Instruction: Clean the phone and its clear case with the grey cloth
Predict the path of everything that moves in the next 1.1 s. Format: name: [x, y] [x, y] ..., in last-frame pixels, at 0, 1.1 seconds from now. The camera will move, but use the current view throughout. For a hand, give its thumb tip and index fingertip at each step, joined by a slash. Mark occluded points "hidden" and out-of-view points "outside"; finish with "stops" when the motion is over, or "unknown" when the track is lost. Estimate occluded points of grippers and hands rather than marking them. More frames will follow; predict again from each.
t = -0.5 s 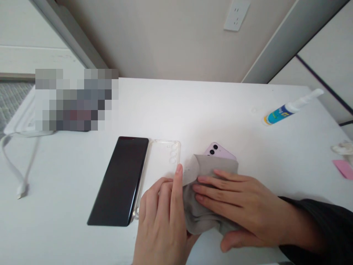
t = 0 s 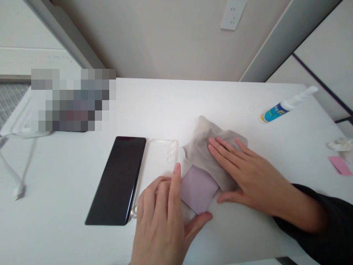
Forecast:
grey cleaning cloth: [214, 152] [200, 183]
right hand: [209, 221]/[201, 161] [207, 233]/[193, 178]

